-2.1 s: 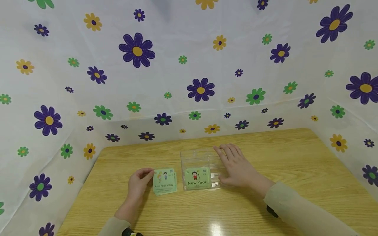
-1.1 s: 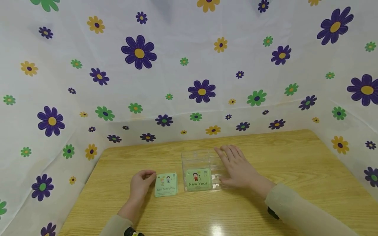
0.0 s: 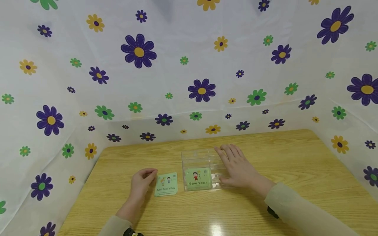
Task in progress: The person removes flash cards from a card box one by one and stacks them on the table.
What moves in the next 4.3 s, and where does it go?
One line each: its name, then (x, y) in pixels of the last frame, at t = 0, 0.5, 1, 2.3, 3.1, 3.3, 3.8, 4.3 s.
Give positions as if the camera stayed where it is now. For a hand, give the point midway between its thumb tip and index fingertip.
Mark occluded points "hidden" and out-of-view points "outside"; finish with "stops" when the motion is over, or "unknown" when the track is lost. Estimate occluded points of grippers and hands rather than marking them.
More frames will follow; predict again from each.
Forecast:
left hand: (153, 168) (158, 167) (163, 168) (173, 170) (177, 170) (178, 169) stops

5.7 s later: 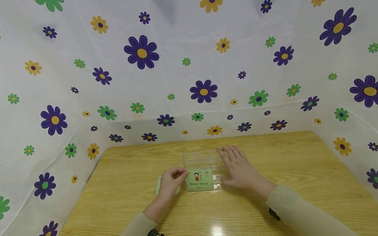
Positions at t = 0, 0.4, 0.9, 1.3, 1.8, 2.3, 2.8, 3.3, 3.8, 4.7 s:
green New Year flash card: (199, 179) (198, 179) (197, 178) (197, 176) (196, 174) (195, 173) (193, 174) (189, 173) (185, 172) (176, 171)
left hand: (182, 169) (182, 168) (180, 167) (180, 165) (179, 163) (178, 162) (176, 163) (172, 161) (168, 161) (160, 160)

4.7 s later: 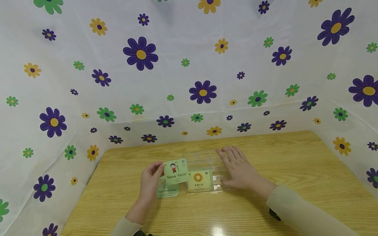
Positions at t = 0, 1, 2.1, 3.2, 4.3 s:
green New Year flash card: (176, 172) (166, 173) (166, 181) (166, 183) (171, 188)
left hand: (160, 161) (150, 164) (151, 170) stops

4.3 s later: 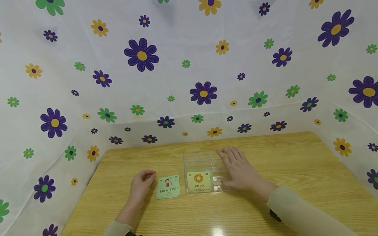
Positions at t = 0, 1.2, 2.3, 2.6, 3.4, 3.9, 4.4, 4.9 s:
left hand: (152, 170) (162, 168) (173, 169) (174, 169) (179, 169) (181, 170) stops

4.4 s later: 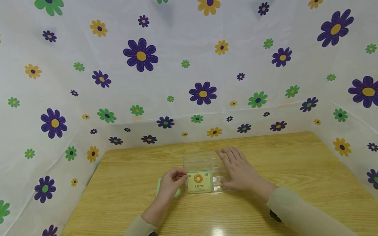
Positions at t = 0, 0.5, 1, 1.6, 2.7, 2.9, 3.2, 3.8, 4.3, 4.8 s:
yellow zero flash card: (199, 181) (200, 181) (199, 181) (197, 180) (196, 177) (195, 177) (194, 176) (190, 177) (187, 176) (183, 177)
left hand: (182, 171) (183, 171) (182, 170) (181, 169) (179, 165) (178, 165) (177, 164) (174, 164) (170, 163) (167, 164)

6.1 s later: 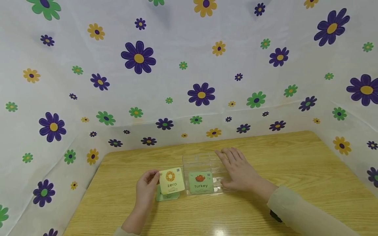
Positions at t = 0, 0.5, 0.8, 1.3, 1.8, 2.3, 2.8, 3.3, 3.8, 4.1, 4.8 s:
yellow zero flash card: (172, 181) (168, 183) (167, 184) (165, 185) (165, 186) (165, 186) (166, 187) stops

